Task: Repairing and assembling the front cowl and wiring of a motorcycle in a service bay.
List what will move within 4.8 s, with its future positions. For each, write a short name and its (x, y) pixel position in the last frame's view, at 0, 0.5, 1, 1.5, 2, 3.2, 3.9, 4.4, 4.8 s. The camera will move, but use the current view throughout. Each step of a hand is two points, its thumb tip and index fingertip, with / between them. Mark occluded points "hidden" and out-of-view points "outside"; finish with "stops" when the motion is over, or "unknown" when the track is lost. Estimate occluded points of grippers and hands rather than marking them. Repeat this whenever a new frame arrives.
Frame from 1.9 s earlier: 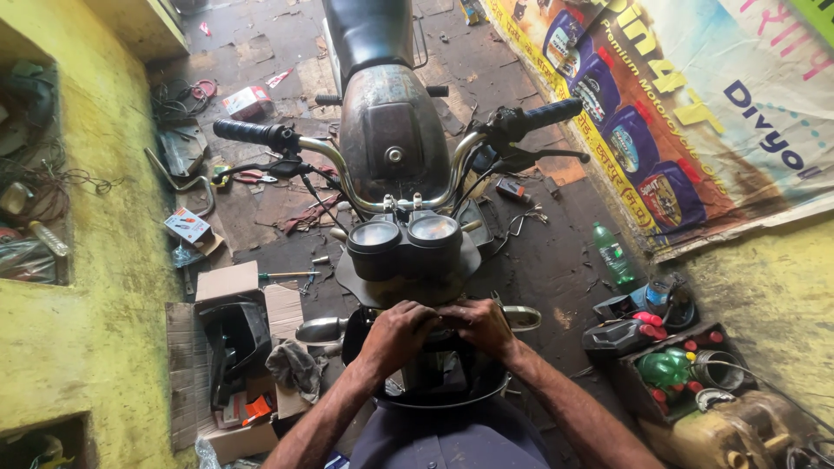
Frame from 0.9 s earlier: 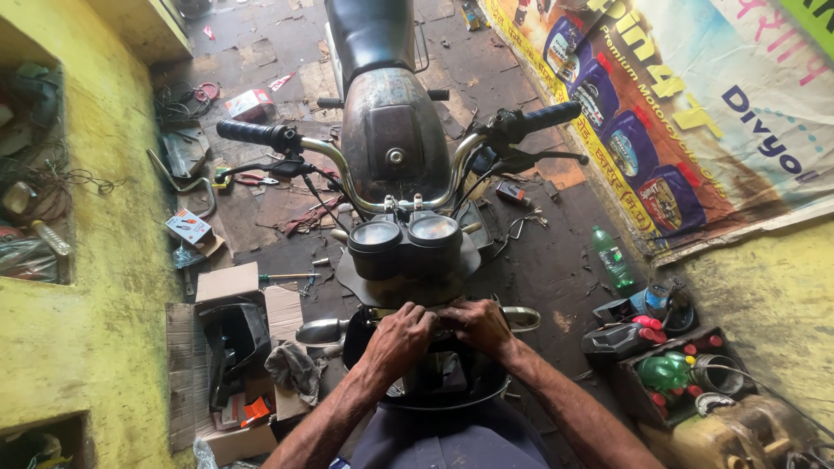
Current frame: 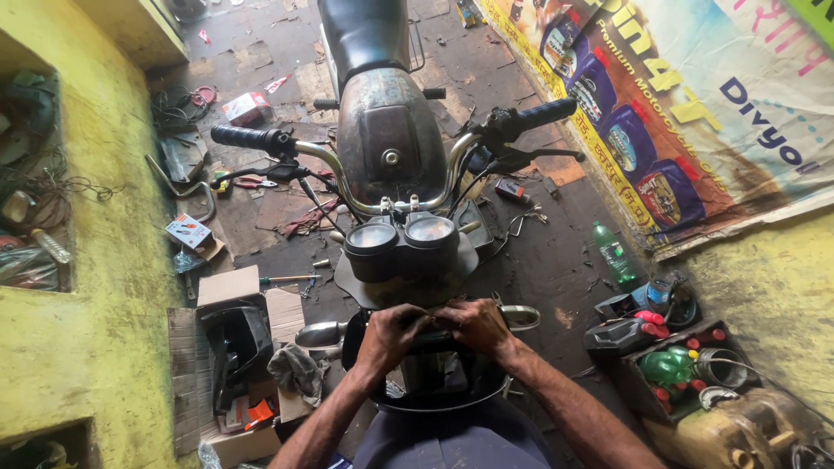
left hand: (426, 320)/(425, 314) (427, 318)/(427, 312) (429, 319)/(430, 311) (426, 330)/(429, 321) (420, 328)/(417, 308) (432, 334)/(431, 304) (436, 322)/(442, 310) (440, 326)/(448, 314) (444, 320)/(442, 311)
right hand: (450, 319)/(433, 310) (450, 319)/(432, 312) (439, 325)/(434, 315) (444, 327)/(436, 313) (484, 306)/(478, 300) (460, 310)/(466, 305) (469, 299)/(478, 289) (479, 315)/(470, 308) (471, 325)/(466, 314)

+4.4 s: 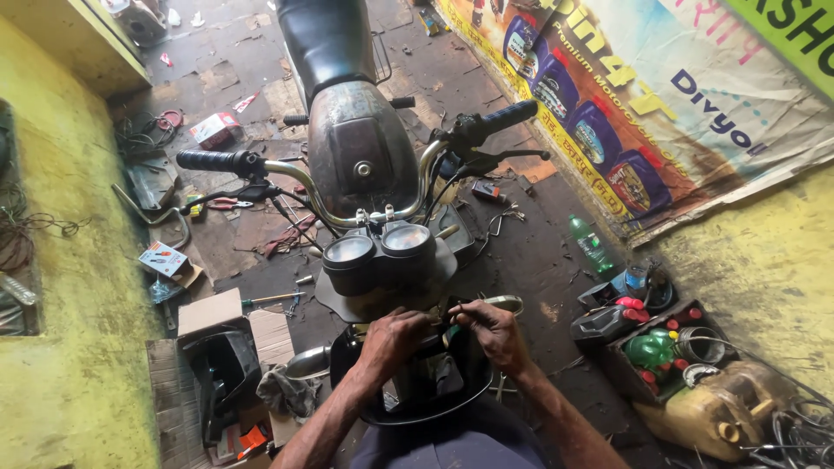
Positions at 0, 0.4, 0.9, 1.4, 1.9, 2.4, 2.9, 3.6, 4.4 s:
left hand: (425, 331)/(432, 318) (429, 324)/(426, 315) (428, 335)/(433, 325) (434, 342)/(439, 314) (440, 342)/(439, 329) (432, 334)/(433, 327) (419, 324)/(419, 327) (415, 329)/(417, 336) (416, 330)/(415, 324)
right hand: (462, 317)/(453, 311) (455, 328)/(451, 317) (455, 334)/(454, 325) (459, 334)/(453, 322) (457, 338)/(454, 330) (438, 340)/(435, 321) (439, 337)/(425, 322) (439, 334)/(424, 324) (437, 327)/(435, 318)

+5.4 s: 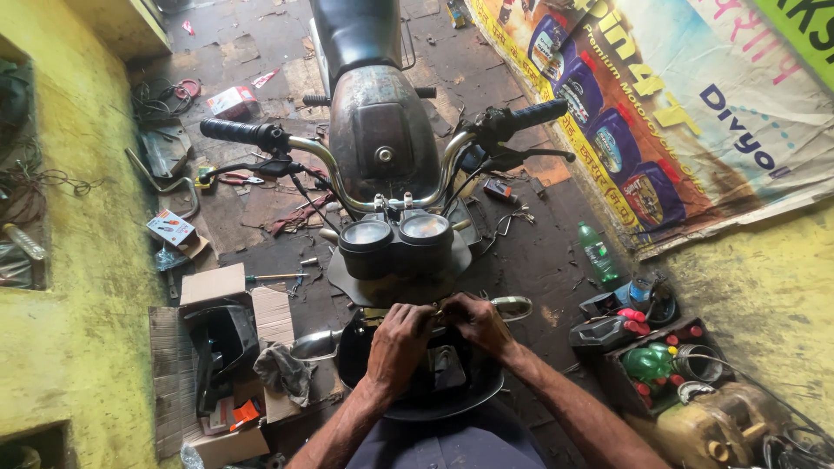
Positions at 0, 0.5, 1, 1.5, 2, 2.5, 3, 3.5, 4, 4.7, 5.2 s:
left hand: (431, 321)/(431, 309) (431, 320)/(429, 311) (429, 320)/(431, 309) (425, 327)/(433, 311) (420, 321)/(421, 313) (419, 320)/(419, 310) (419, 327)/(426, 310) (416, 322)/(426, 307) (414, 325)/(423, 306) stops

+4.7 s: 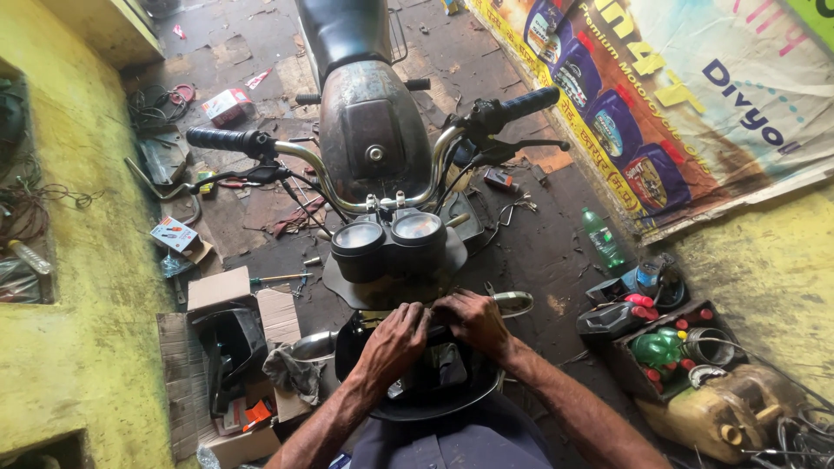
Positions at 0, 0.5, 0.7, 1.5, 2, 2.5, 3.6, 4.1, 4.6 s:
left hand: (414, 326)/(423, 306) (414, 328)/(422, 307) (417, 328)/(426, 308) (424, 320)/(428, 309) (425, 319)/(424, 309) (428, 317)/(427, 307) (419, 318)/(418, 312) (432, 325)/(428, 310) (441, 321)/(436, 306)
right hand: (446, 314)/(437, 303) (447, 316)/(438, 305) (451, 314)/(440, 305) (453, 315)/(441, 304) (444, 312)/(439, 302) (449, 313)/(439, 301) (439, 328)/(436, 314) (451, 336)/(455, 320) (451, 340)/(457, 331)

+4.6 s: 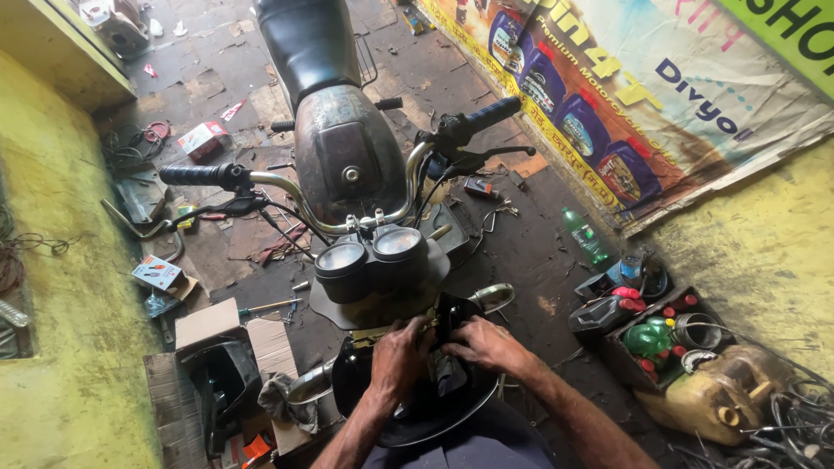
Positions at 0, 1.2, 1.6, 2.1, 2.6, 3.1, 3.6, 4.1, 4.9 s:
left hand: (433, 332)/(427, 318) (438, 334)/(440, 323) stops
right hand: (446, 351)/(451, 342) (469, 332)/(464, 321) (463, 335)/(461, 325) (466, 331)/(465, 321) (461, 331)/(464, 323) (460, 333)/(461, 325) (460, 335)/(455, 327) stops

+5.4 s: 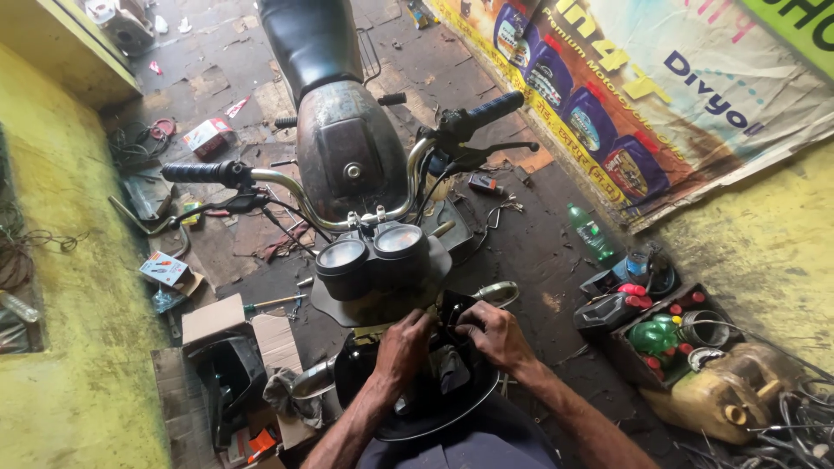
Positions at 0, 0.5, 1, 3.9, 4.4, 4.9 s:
black motorcycle front cowl: (418, 375) (414, 373) (416, 379) (414, 371) (383, 380) (389, 366)
metal combination pliers: hidden hidden hidden (575, 311) (467, 295) (402, 303)
left hand: (426, 330)/(430, 322) (429, 330)/(430, 322) (455, 371)/(448, 343) (458, 386)/(465, 369) (468, 376)/(456, 353) (403, 332)/(404, 329)
right hand: (461, 327)/(462, 324) (466, 332)/(467, 327) (473, 340)/(474, 335) (571, 323)/(564, 319) (461, 309)/(460, 288) (442, 304)/(434, 296)

